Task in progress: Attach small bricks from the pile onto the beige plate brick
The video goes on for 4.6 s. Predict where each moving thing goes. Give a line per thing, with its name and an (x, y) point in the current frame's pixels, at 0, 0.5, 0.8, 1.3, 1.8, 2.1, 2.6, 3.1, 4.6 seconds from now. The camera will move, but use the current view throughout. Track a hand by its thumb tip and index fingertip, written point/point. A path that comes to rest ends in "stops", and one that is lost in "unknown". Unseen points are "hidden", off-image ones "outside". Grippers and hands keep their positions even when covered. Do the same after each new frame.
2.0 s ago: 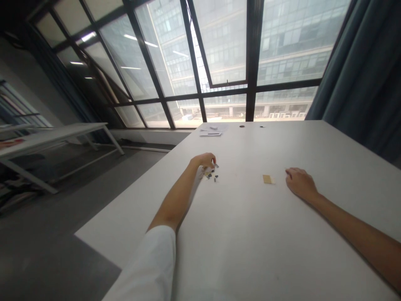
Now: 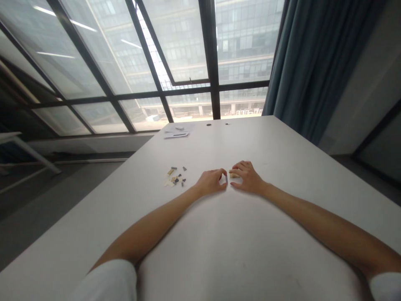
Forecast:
small gray brick: (223, 177) (229, 179) (231, 178) stops

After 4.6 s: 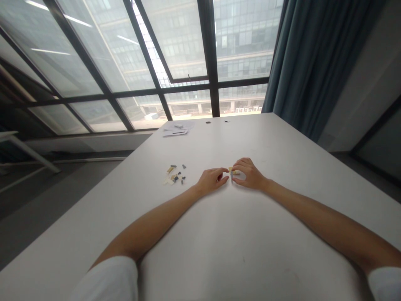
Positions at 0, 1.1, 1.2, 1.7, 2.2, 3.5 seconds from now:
small gray brick: (232, 176) (242, 170) stops
right hand: (233, 178)/(232, 173) (242, 171)/(242, 169) stops

